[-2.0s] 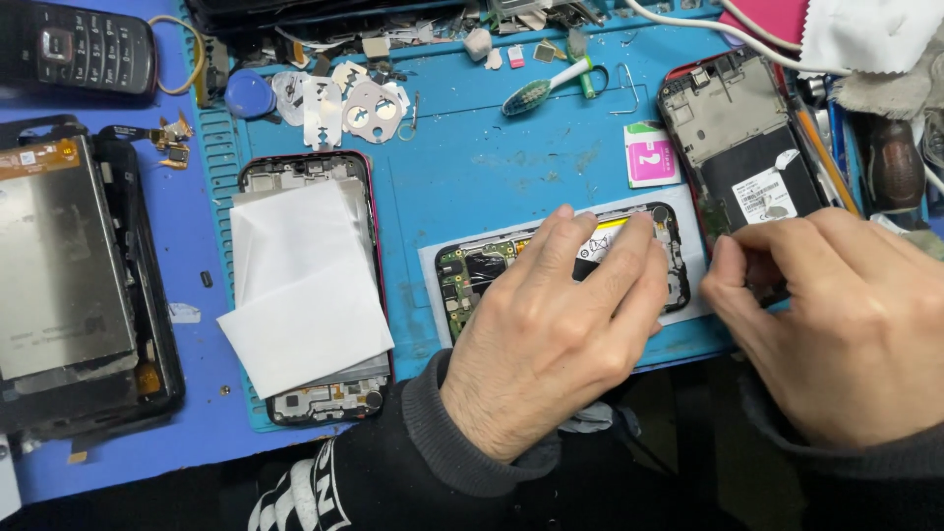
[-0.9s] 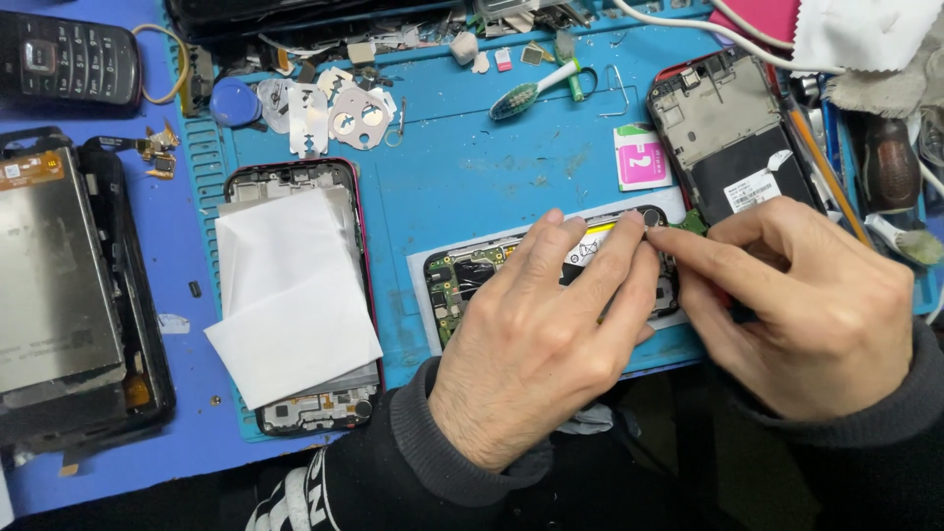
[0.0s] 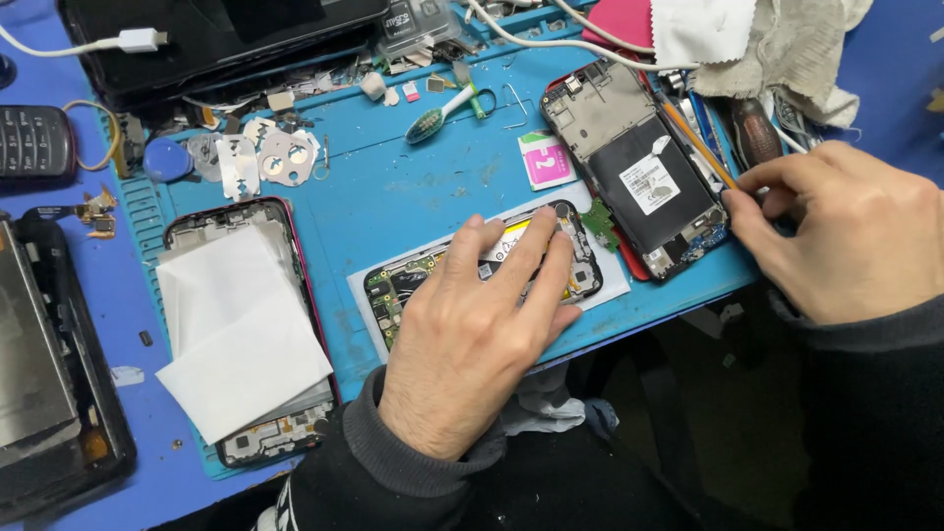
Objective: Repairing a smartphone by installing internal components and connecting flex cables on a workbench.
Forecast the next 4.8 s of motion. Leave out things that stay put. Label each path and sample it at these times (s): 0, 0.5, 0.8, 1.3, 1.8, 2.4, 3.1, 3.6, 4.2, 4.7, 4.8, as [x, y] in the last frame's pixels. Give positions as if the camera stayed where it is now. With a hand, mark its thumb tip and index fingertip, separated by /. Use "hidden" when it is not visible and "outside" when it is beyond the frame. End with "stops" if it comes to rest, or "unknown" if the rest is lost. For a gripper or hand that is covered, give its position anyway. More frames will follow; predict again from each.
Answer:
metal pry tool with flat blade: hidden hidden hidden hidden hidden hidden [825, 97] outside [926, 152] outside outside
short white toothbrush with dirty yellowish bristles: [776, 197] [776, 197] [776, 197] [776, 197] [776, 197] [776, 197] [776, 197] [776, 197] [831, 164] [500, 73] [483, 71]
tool with thick dark brown handle: [755, 134] [767, 134] [774, 134] [786, 134] [853, 69] [822, 76] [789, 85] stops
left hand: [569, 313]/[559, 235] [566, 320]/[558, 243] [580, 331]/[564, 247] [573, 336]/[565, 251] [572, 313]/[571, 234] [568, 323]/[560, 240] [562, 335]/[554, 249] [569, 314]/[569, 233] [560, 326]/[551, 240] [564, 338]/[548, 248] [561, 335]/[545, 245]
right hand: [733, 192]/[754, 183] [729, 152]/[746, 144] [741, 140]/[752, 129] [764, 145]/[804, 125] [865, 84]/[900, 59] [775, 143]/[791, 128] [865, 113]/[895, 103] outside [809, 198]/[817, 180] [550, 61]/outside [678, 4]/outside

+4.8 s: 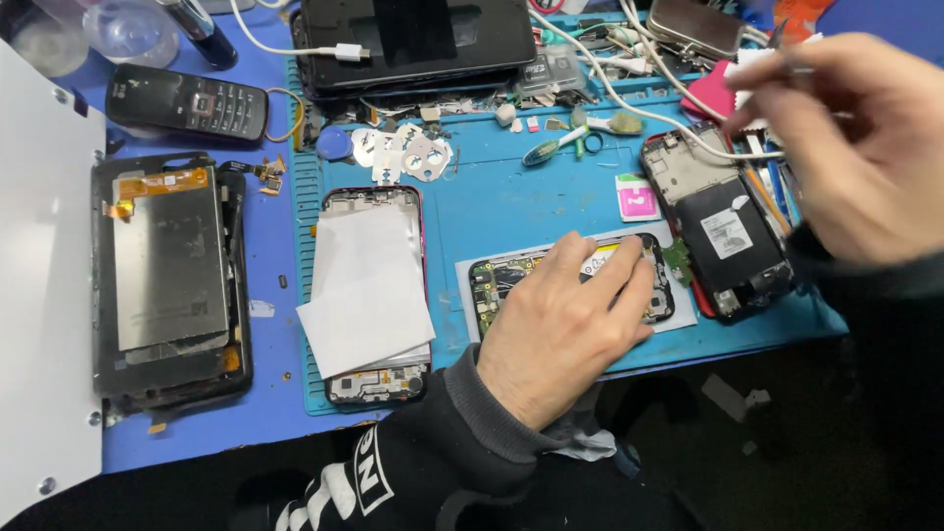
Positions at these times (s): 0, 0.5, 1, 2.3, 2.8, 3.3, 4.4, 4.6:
metal pry tool with flat blade: [797, 74] [799, 289] [735, 280] [731, 273] [729, 272] [730, 272] [781, 238] [746, 228]
left hand: [637, 338]/[640, 258] [633, 312]/[638, 241] [618, 278]/[623, 232] [626, 285]/[621, 240] [632, 283]/[624, 251] [644, 309]/[624, 229] [663, 332]/[655, 231] [660, 329]/[647, 243]
right hand: [780, 93]/[771, 75] [762, 277]/[799, 262] [710, 277]/[720, 267] [692, 262]/[708, 259] [684, 267]/[718, 255] [681, 250]/[709, 253] [749, 283]/[739, 260] [776, 298]/[751, 275]

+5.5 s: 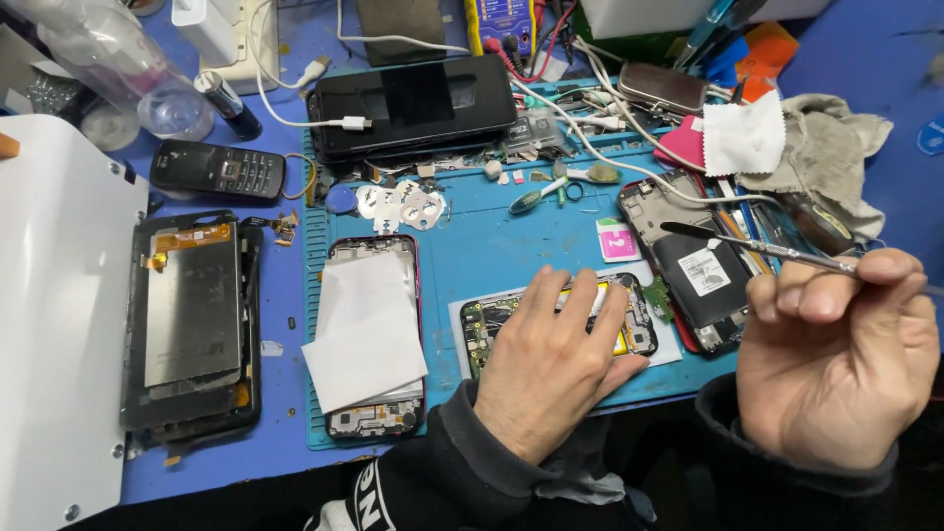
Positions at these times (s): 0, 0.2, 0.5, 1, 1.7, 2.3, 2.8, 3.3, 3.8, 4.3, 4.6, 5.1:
metal pry tool with flat blade: [782, 252] [769, 264] [733, 262] [733, 295] [783, 358] [761, 308] [716, 318] [699, 313] stops
left hand: [637, 371]/[613, 289] [637, 369]/[614, 286] [636, 365]/[618, 283] [636, 363]/[615, 284] [641, 370]/[617, 288] [630, 371]/[604, 286] [619, 354]/[595, 275] [618, 348]/[589, 278] [616, 353]/[587, 278] stops
right hand: [899, 299]/[848, 299] [896, 301]/[837, 297] [885, 300]/[818, 292] [862, 284]/[797, 283] [802, 346]/[807, 358] [734, 303]/[750, 297] [695, 307]/[703, 312] [655, 289]/[655, 300] [650, 292]/[653, 302] [661, 284]/[668, 298] [648, 290]/[659, 299] [657, 303]/[678, 300]

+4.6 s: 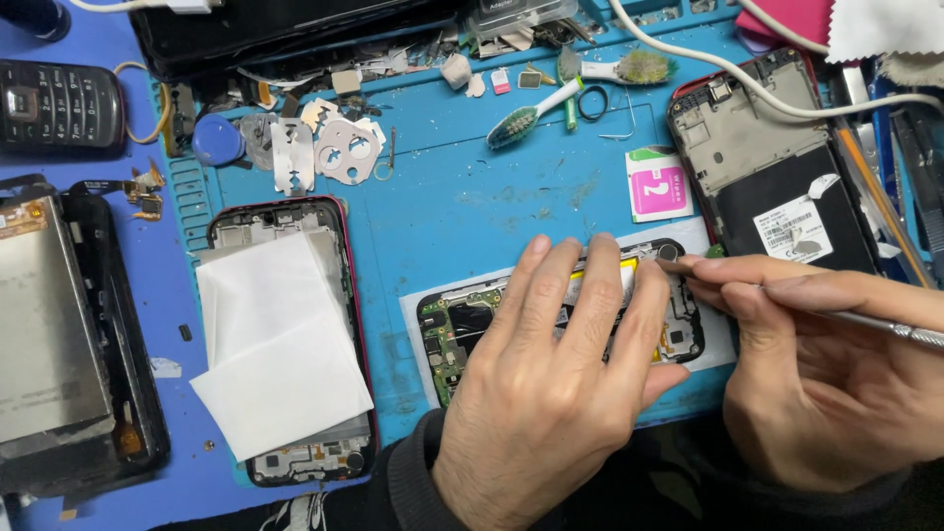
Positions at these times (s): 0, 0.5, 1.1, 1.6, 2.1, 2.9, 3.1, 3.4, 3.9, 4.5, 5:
left hand: [679, 372]/[648, 261] [680, 377]/[650, 261] [672, 373]/[638, 270] [674, 376]/[634, 271] [671, 374]/[633, 270] [667, 379]/[636, 269] [668, 379]/[637, 270] [668, 376]/[636, 267] [671, 377]/[674, 255] [673, 377]/[649, 267] [676, 374]/[648, 262]
right hand: [748, 264]/[762, 280] [756, 282]/[793, 282] [754, 276]/[787, 274] [754, 266]/[796, 277] [753, 283]/[788, 282] [772, 270]/[772, 284] [741, 271]/[730, 271] [748, 263]/[753, 275] [747, 289]/[802, 283] [749, 264]/[804, 269] [763, 275]/[806, 282]

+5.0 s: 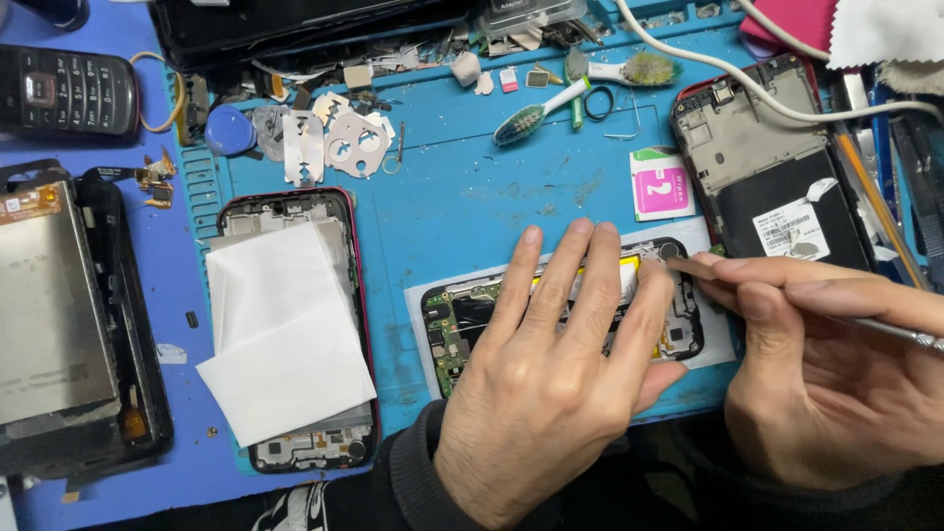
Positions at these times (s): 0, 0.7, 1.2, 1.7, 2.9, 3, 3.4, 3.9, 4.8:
metal pry tool with flat blade: [833, 314] [825, 309] [831, 314] [831, 308] [823, 316] [827, 324] [885, 321] [932, 310] outside
left hand: [677, 373]/[651, 261] [675, 370]/[653, 260] [677, 370]/[651, 259] [676, 372]/[653, 262] [680, 370]/[657, 259] [680, 375]/[659, 260] [692, 380]/[685, 262] [709, 396]/[699, 288] [714, 407]/[723, 303]
right hand: [765, 275]/[807, 283] [750, 258]/[762, 259] [757, 259]/[787, 274] [751, 271]/[783, 272] [742, 266]/[776, 280] [740, 273]/[768, 285] [762, 277]/[868, 252] [782, 267]/[869, 256] [788, 278]/[870, 265]

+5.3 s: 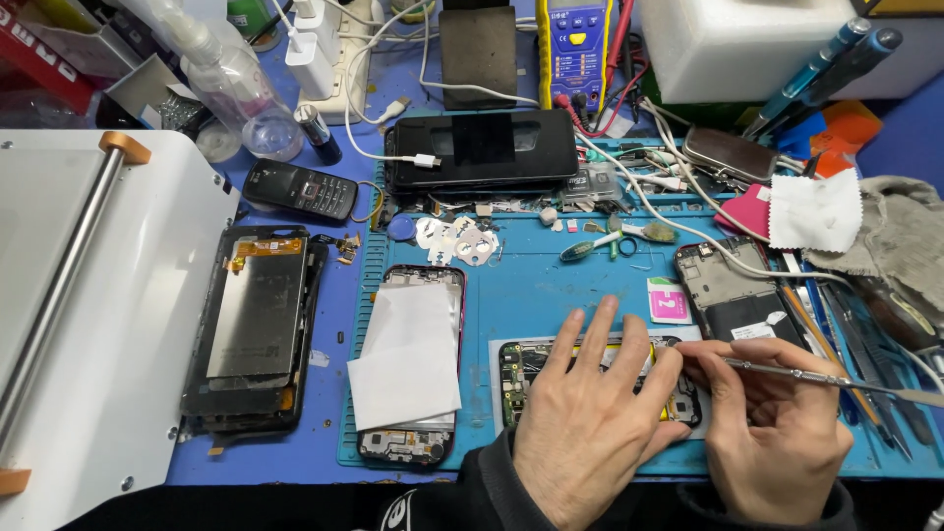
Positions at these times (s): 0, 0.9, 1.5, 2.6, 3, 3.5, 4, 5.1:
metal pry tool with flat blade: [808, 376] [791, 369] [772, 369] [761, 371] [759, 373] [758, 369] [763, 377] [760, 381]
left hand: [682, 444]/[669, 349] [677, 438]/[662, 350] [663, 428]/[647, 353] [662, 427]/[643, 355] [662, 428]/[643, 356] stops
right hand: [714, 356]/[753, 340] [709, 346]/[748, 331] [709, 355]/[748, 344] [703, 341]/[728, 343] [702, 344]/[713, 349] [700, 342]/[715, 348] [702, 357]/[734, 356] [690, 351]/[725, 351]

